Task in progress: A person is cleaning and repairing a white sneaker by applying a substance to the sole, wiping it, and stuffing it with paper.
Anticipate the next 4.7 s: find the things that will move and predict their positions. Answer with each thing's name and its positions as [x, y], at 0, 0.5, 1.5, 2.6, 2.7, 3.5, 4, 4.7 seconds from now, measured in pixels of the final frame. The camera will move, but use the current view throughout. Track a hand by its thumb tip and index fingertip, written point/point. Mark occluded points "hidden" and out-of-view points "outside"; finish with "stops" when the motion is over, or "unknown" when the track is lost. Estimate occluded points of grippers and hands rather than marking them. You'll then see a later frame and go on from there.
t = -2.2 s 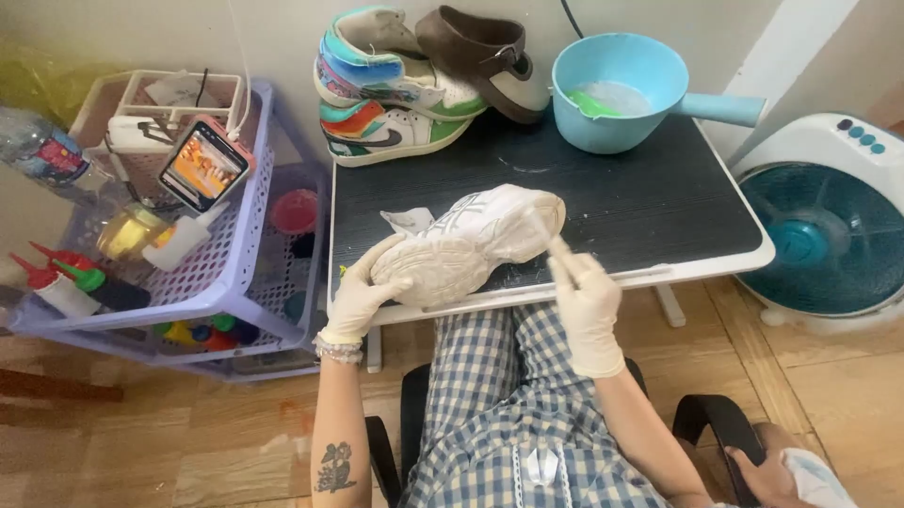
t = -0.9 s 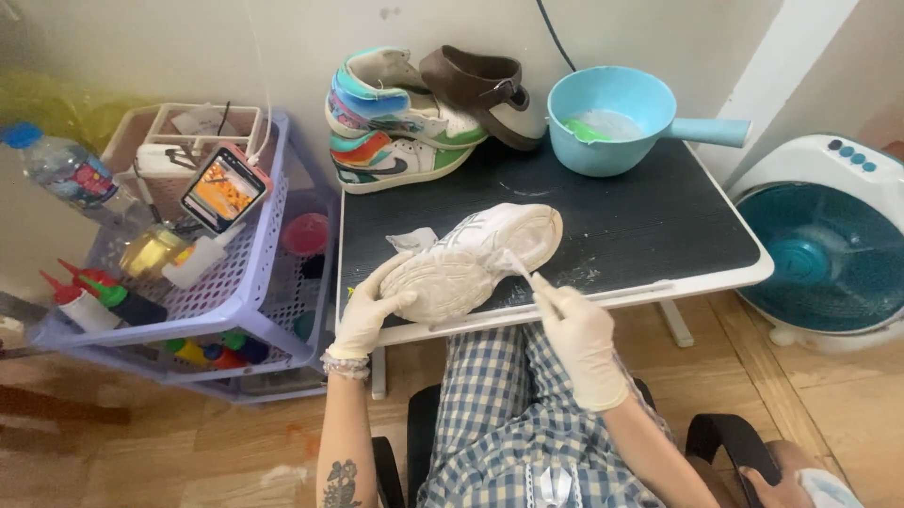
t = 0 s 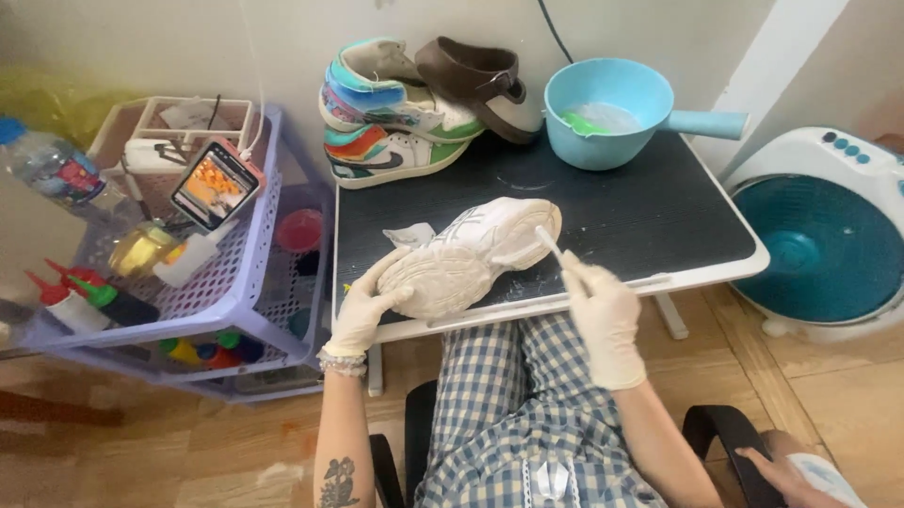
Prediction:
white toothbrush: [554, 248] [533, 268] [519, 274] [557, 251] [537, 269] [536, 268] [523, 271] [515, 274]
right hand: [558, 278]/[559, 264] [537, 291]/[538, 282] [526, 297]/[528, 288] [565, 276]/[567, 264] [537, 289]/[535, 276] [538, 288]/[538, 273] [529, 297]/[535, 291] [523, 300]/[525, 293]

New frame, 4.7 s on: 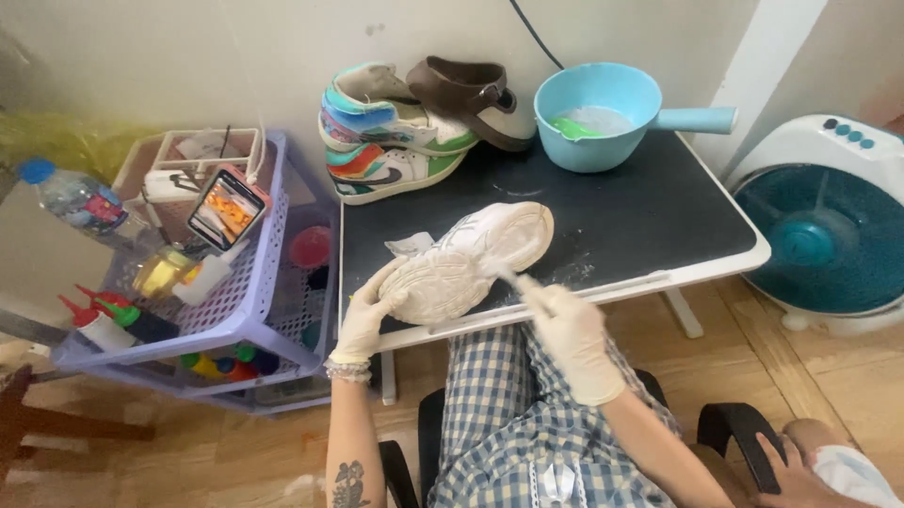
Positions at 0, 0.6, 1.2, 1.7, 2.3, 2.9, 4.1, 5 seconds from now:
white toothbrush: [511, 279] [545, 252] [541, 259] [536, 269] [546, 255] [513, 272] [557, 250] [509, 275]
right hand: [521, 304]/[522, 297] [552, 280]/[554, 270] [548, 282]/[549, 268] [539, 290]/[539, 276] [555, 281]/[556, 267] [526, 296]/[531, 288] [569, 275]/[569, 258] [525, 303]/[522, 289]

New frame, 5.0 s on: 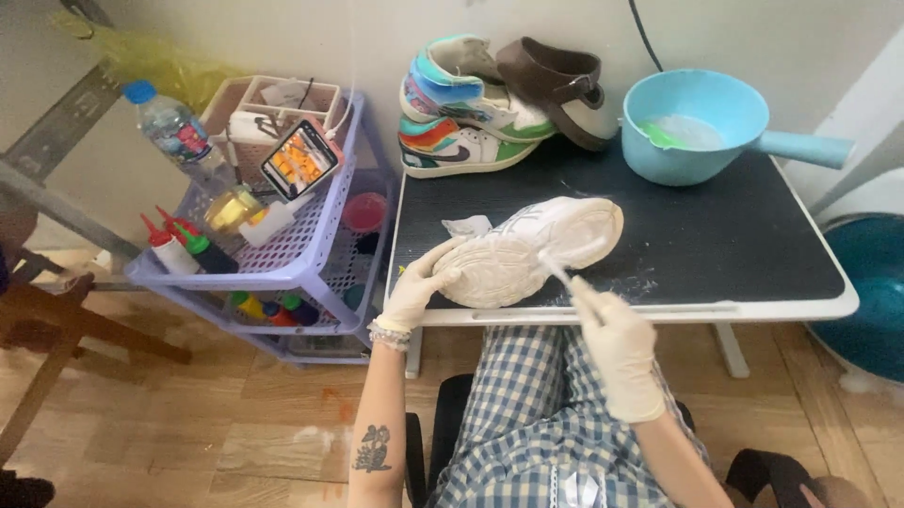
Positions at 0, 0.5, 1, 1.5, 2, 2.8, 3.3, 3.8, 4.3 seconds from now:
white toothbrush: [562, 277] [614, 257] [561, 282] [616, 261] [558, 279] [591, 272] [604, 261] [557, 280] [613, 263]
right hand: [573, 307]/[573, 293] [618, 289]/[626, 279] [566, 304]/[567, 295] [620, 288]/[626, 275] [566, 306]/[569, 295] [591, 296]/[595, 285] [604, 291]/[610, 277] [566, 306]/[570, 295] [615, 291]/[620, 278]

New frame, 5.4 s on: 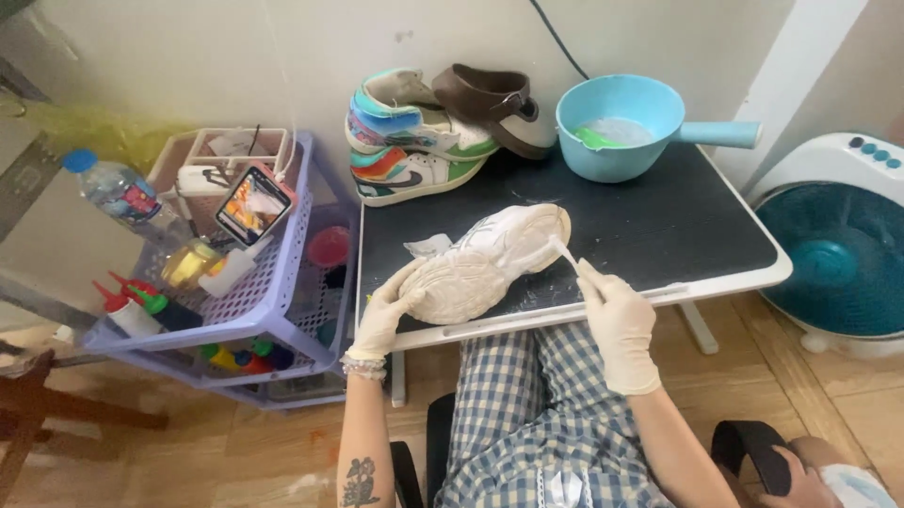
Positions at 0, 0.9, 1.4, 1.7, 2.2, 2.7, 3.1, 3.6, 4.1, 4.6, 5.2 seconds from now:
white toothbrush: [569, 257] [521, 285] [571, 258] [555, 270] [551, 274] [540, 274] [556, 247] [533, 266] [563, 252] [520, 287] [518, 292]
right hand: [577, 285]/[578, 270] [532, 309]/[528, 294] [577, 284]/[578, 269] [559, 290]/[565, 282] [552, 297]/[558, 287] [542, 291]/[549, 284] [561, 268]/[567, 264] [529, 271]/[533, 272] [557, 272]/[563, 268] [519, 292]/[521, 288] [515, 307]/[515, 300]

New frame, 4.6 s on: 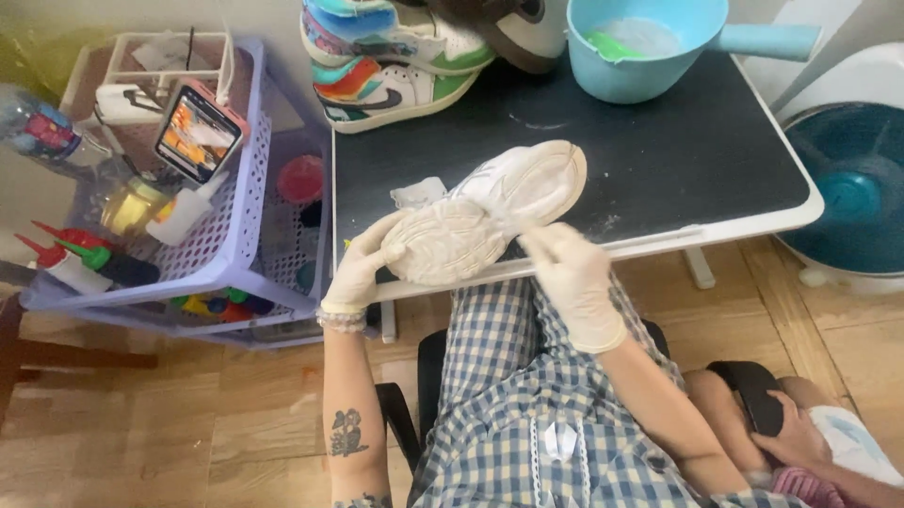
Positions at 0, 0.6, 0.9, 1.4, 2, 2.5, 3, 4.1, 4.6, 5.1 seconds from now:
white toothbrush: [517, 233] [514, 238] [489, 251] [501, 232] [499, 242] [481, 265] [507, 234] [478, 260] [506, 242] [500, 241]
right hand: [516, 237]/[519, 233] [510, 255]/[511, 247] [496, 268]/[497, 264] [518, 260]/[511, 242] [515, 265]/[508, 248] [496, 282]/[490, 267] [524, 262]/[519, 242] [491, 278]/[488, 261] [520, 258]/[518, 244] [517, 261]/[511, 243]

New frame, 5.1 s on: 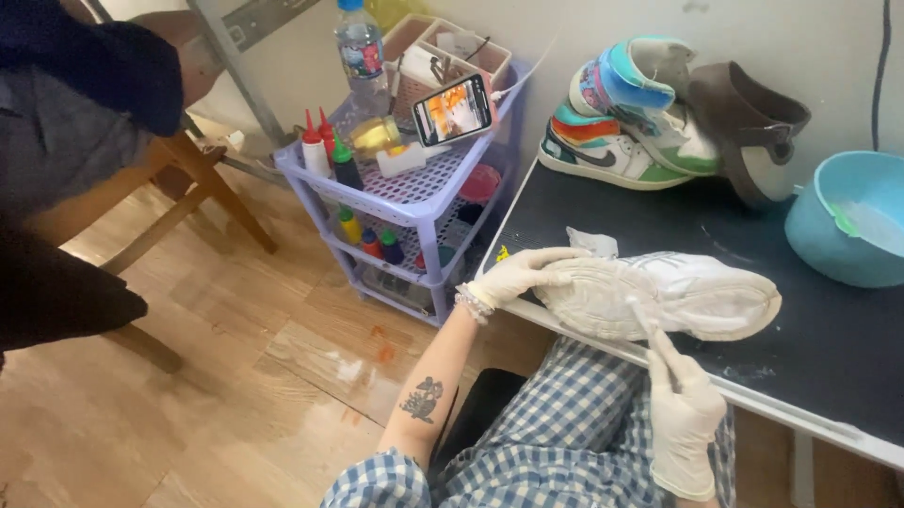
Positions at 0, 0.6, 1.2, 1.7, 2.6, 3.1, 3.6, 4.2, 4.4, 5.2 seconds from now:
white sneaker: [655, 296] [627, 296] [630, 292] [652, 294] [634, 298] [631, 295] [646, 301] [642, 300] [641, 298] [641, 291]
white toothbrush: [648, 325] [654, 324] [656, 321] [629, 332] [652, 337] [665, 325] [689, 335] [721, 340] [703, 341] [726, 318]
right hand: [653, 351]/[660, 332] [661, 361]/[666, 339] [662, 353]/[664, 333] [636, 358]/[642, 340] [652, 356]/[662, 340] [664, 349]/[676, 331] [689, 357]/[693, 350] [698, 357]/[712, 351] [696, 361]/[709, 354] [713, 345]/[726, 339]

